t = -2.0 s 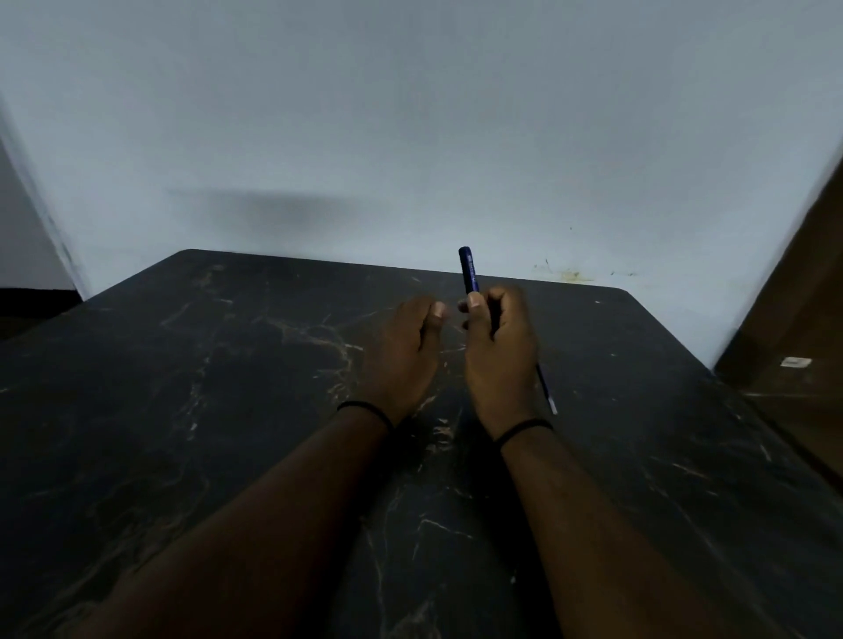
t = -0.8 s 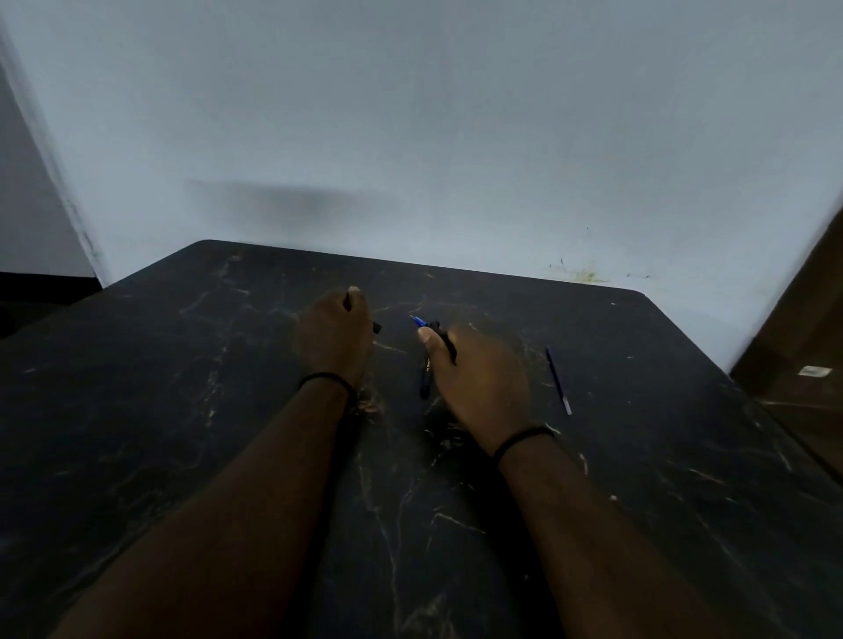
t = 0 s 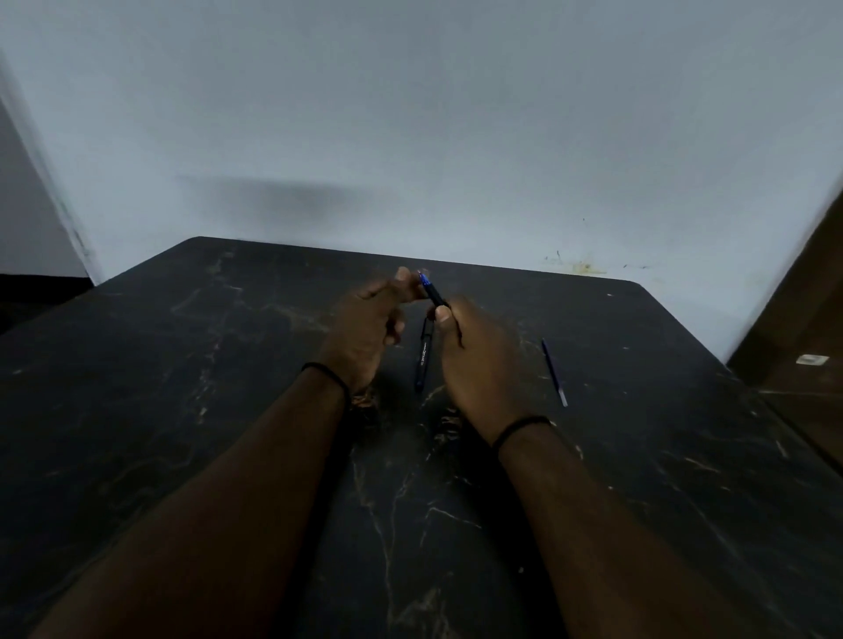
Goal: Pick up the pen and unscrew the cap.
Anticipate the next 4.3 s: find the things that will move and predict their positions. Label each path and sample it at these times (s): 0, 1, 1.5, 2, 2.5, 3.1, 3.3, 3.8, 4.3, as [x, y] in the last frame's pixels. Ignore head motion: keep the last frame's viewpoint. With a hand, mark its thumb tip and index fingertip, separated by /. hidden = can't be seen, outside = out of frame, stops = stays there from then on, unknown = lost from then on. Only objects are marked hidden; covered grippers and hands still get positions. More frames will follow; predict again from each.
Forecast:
dark pen barrel: [450, 319] [426, 312] [424, 314] [427, 317] [426, 319] [426, 321] stops
blue-tipped pen grip section: [431, 290] [410, 286] [409, 291] stops
left hand: [403, 273]/[425, 280] [417, 283]/[432, 288] [407, 286]/[420, 290] [410, 286]/[425, 293] [406, 285]/[420, 293] [404, 285]/[419, 296] stops
right hand: [447, 306]/[440, 323] [432, 302]/[415, 335] [428, 308]/[412, 336] [437, 307]/[418, 339] [437, 310]/[419, 340] [425, 320]/[426, 342] [423, 315]/[426, 337] [425, 321]/[425, 338] [420, 324]/[426, 341]

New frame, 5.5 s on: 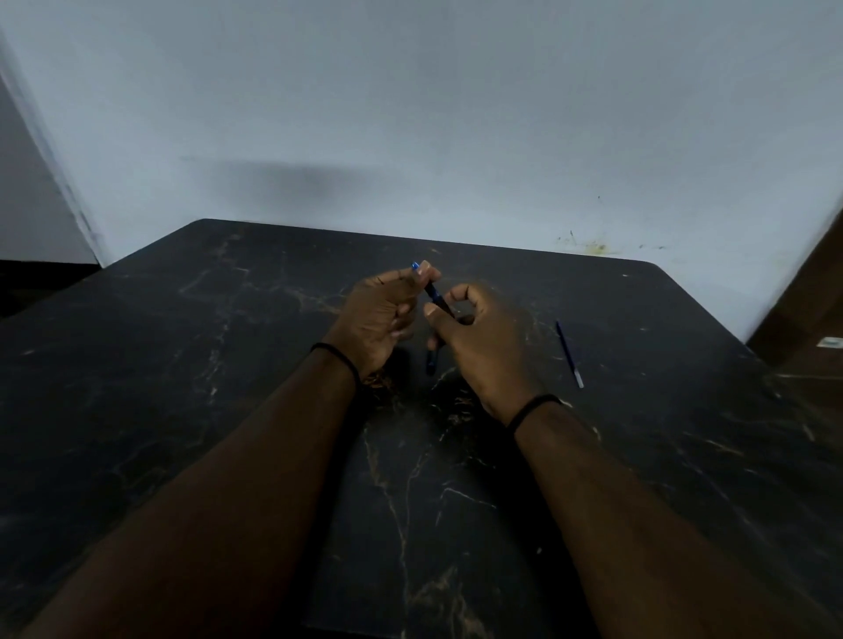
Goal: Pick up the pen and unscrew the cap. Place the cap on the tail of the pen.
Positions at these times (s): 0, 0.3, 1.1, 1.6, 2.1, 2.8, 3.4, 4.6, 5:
dark pen barrel: [447, 308] [449, 307] [451, 314] [454, 315] [460, 319] [465, 318] [482, 320] [458, 292] [449, 287]
blue-tipped pen grip section: [425, 279] [424, 279] [427, 282] [425, 282] [378, 264] hidden hidden hidden hidden
blue ink refill: hidden hidden hidden hidden [424, 297] [429, 295] [474, 265] [564, 249] [511, 262]
left hand: [426, 269]/[439, 280] [423, 268]/[436, 279] [428, 273]/[442, 283] [423, 268]/[435, 280] [373, 247]/[386, 264] [366, 300]/[341, 310] [432, 278]/[427, 293] [465, 305]/[461, 299] [457, 298]/[455, 289]
right hand: [430, 301]/[437, 313] [441, 296]/[435, 323] [424, 312]/[441, 311] [435, 308]/[441, 316] [442, 308]/[447, 319] [446, 308]/[453, 323] [477, 280]/[475, 291] [572, 246]/[569, 249] [515, 257]/[511, 258]

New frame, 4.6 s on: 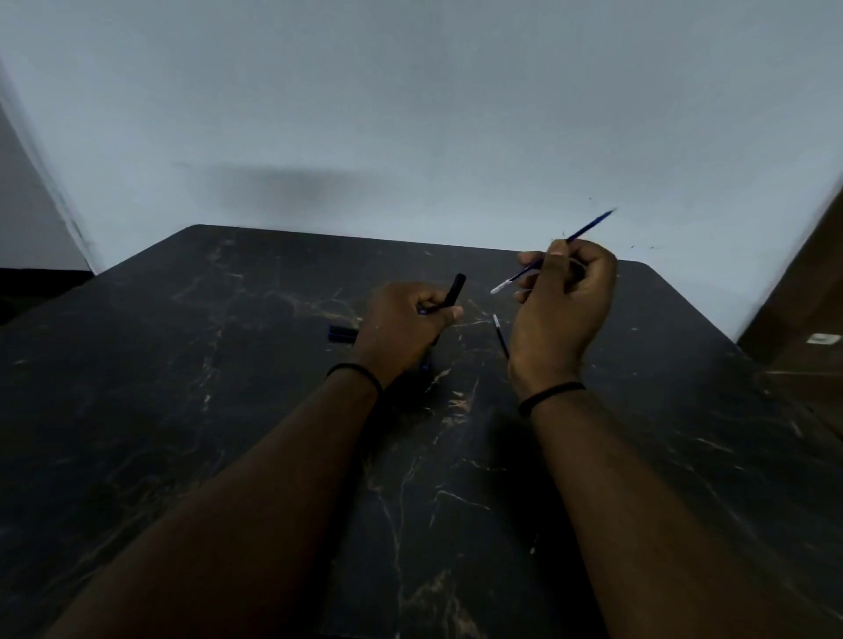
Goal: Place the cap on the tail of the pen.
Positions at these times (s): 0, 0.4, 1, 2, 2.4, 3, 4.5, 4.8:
dark pen barrel: [450, 295] [441, 290] [452, 291] [451, 289] [451, 289] [459, 296] [473, 296] [498, 308]
blue ink refill: [553, 252] [502, 265] [572, 290] [563, 351] [561, 342] [557, 330] hidden hidden
blue ink refill: [502, 339] [502, 339] [502, 339] [502, 339] [502, 339] [488, 332] [523, 249] [543, 238]
left hand: [457, 308]/[453, 302] [449, 301]/[447, 292] [459, 301]/[459, 298] [457, 299]/[457, 292] [456, 300]/[457, 292] [465, 307]/[465, 303] [471, 308]/[475, 296] [492, 312]/[492, 302]
right hand: [561, 249]/[558, 251] [506, 260]/[502, 261] [574, 297]/[575, 312] [567, 315]/[573, 346] [562, 314]/[562, 338] [485, 347]/[505, 358] [507, 280]/[507, 256] [502, 284]/[495, 288]

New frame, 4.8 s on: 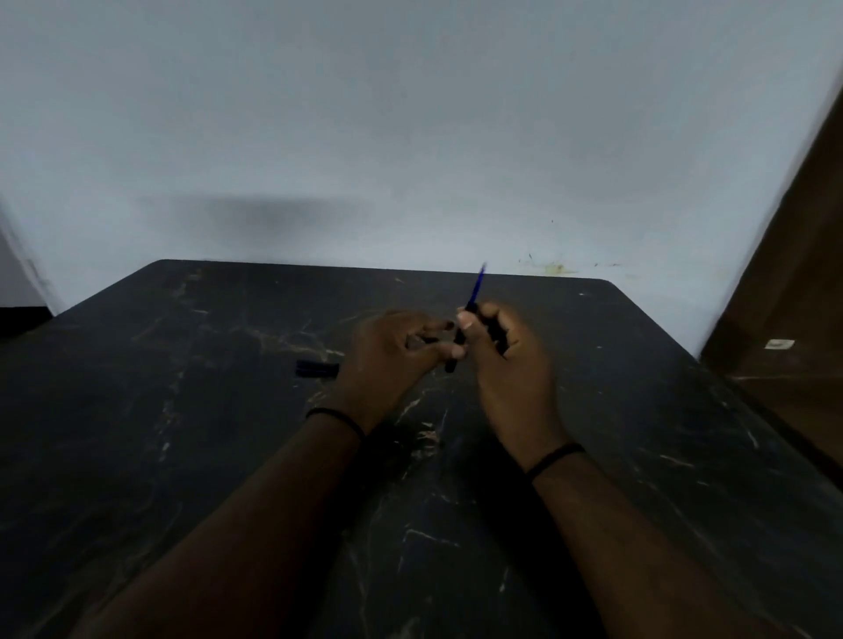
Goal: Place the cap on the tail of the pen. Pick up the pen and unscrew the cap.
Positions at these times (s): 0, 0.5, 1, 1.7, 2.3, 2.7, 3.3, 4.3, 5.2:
dark pen barrel: [461, 337] [465, 359] [464, 362] [458, 369] [460, 355] [462, 355] [466, 350] [468, 346] [469, 343]
blue-tipped pen grip section: hidden [389, 341] [378, 326] [363, 305] [377, 302] [387, 306] [416, 318] [417, 319] [422, 314]
blue ink refill: [477, 286] [467, 295] [465, 300] [451, 307] [419, 336] [421, 332] [437, 335] hidden hidden
left hand: [457, 341]/[456, 331] [374, 327]/[369, 344] [362, 330]/[368, 327] [361, 312]/[363, 315] [379, 301]/[384, 311] [388, 305]/[393, 313] [415, 316]/[417, 323] [410, 310]/[423, 303] [417, 312]/[421, 315]
right hand: [464, 314]/[457, 318] [461, 325]/[459, 339] [462, 327]/[459, 338] [450, 336]/[454, 357] [437, 347]/[433, 348] [442, 347]/[438, 344] [445, 343]/[443, 337] [446, 342]/[444, 331] [449, 337]/[447, 328]

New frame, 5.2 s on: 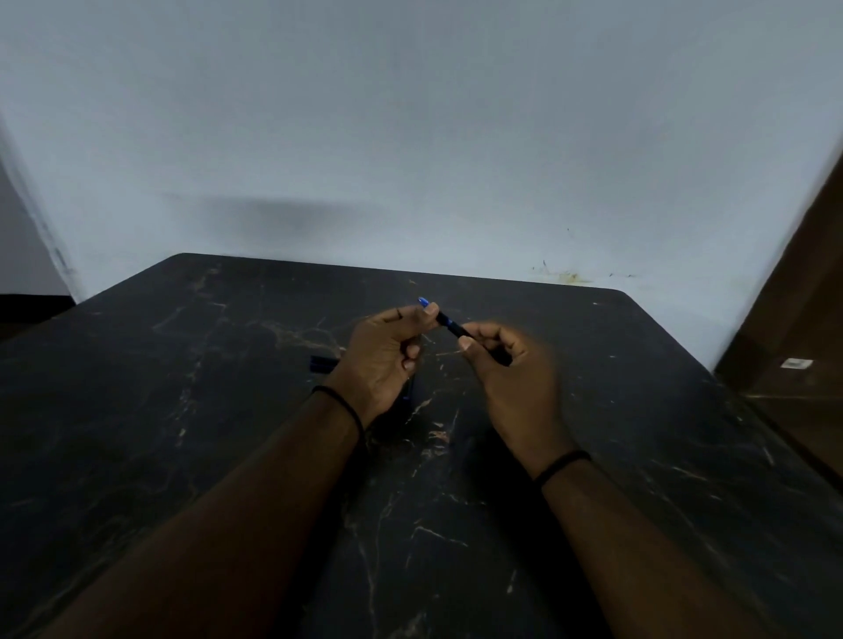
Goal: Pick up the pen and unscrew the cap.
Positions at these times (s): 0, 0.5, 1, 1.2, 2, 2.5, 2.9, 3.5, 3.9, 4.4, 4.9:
dark pen barrel: [483, 345] [482, 344] [486, 345] [485, 342] [465, 340] [464, 338] [461, 342] [463, 337] [470, 349] [452, 349] [441, 356]
blue-tipped pen grip section: [437, 315] [438, 314] [440, 316] [436, 318] [437, 315] [438, 313] [436, 315] [437, 312] [431, 323] [427, 325] [414, 321]
left hand: [432, 313]/[436, 316] [431, 309]/[441, 309] [436, 306]/[435, 319] [432, 309]/[434, 319] [432, 310]/[442, 308] [434, 310]/[446, 309] [434, 316]/[444, 315] [434, 308]/[446, 309] [438, 314]/[440, 327] [432, 311]/[436, 324] [418, 304]/[425, 319]
right hand: [463, 339]/[462, 330] [466, 337]/[460, 333] [467, 338]/[466, 324] [467, 338]/[462, 327] [466, 336]/[459, 335] [466, 336]/[462, 333] [464, 338]/[458, 338] [465, 338]/[461, 334] [455, 347]/[454, 338] [450, 353]/[447, 342] [434, 365]/[433, 351]

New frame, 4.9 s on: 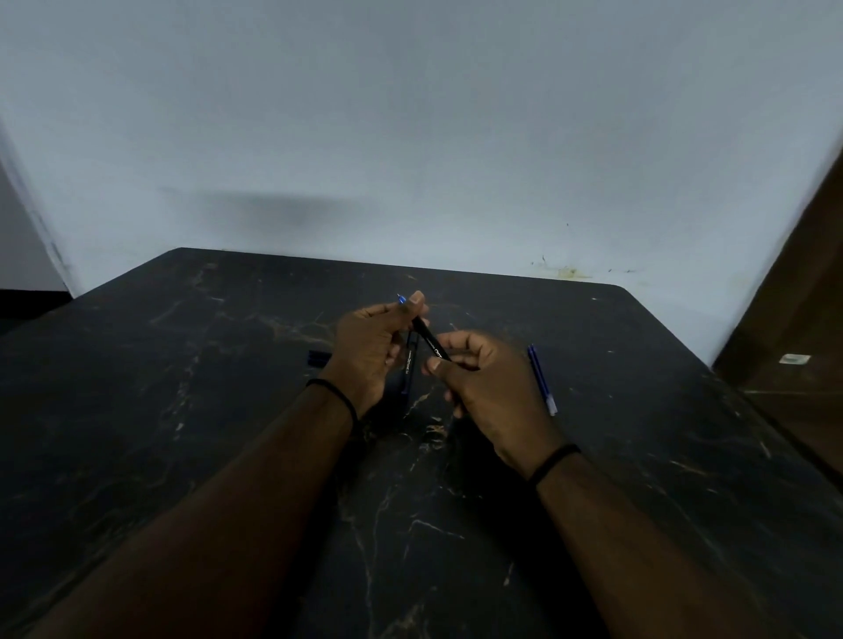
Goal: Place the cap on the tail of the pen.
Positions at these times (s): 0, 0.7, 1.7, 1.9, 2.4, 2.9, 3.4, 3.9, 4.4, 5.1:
dark pen barrel: [439, 350] [464, 343] [458, 349] [460, 350] [451, 356] [458, 351] [457, 351] [460, 350] [438, 358] [434, 358]
dark blue pen cap: [319, 358] hidden [365, 299] [376, 304] [376, 311] [407, 322] [415, 328] [419, 328] [411, 331] [429, 340]
blue-tipped pen grip section: [412, 315] [430, 313] [421, 323] [421, 325] [410, 334] hidden hidden hidden hidden hidden
left hand: [416, 298]/[423, 313] [335, 316]/[309, 331] [359, 302]/[369, 298] [369, 308]/[380, 303] [371, 302]/[384, 314] [395, 293]/[406, 316] [403, 317]/[421, 319] [411, 319]/[422, 325] [396, 298]/[407, 305] [376, 309]/[386, 324]
right hand: [432, 359]/[431, 345] [459, 342]/[455, 345] [455, 349]/[446, 352] [456, 350]/[447, 354] [448, 356]/[439, 363] [452, 351]/[446, 347] [455, 350]/[444, 362] [459, 348]/[453, 366] [441, 359]/[440, 369] [434, 355]/[441, 380]

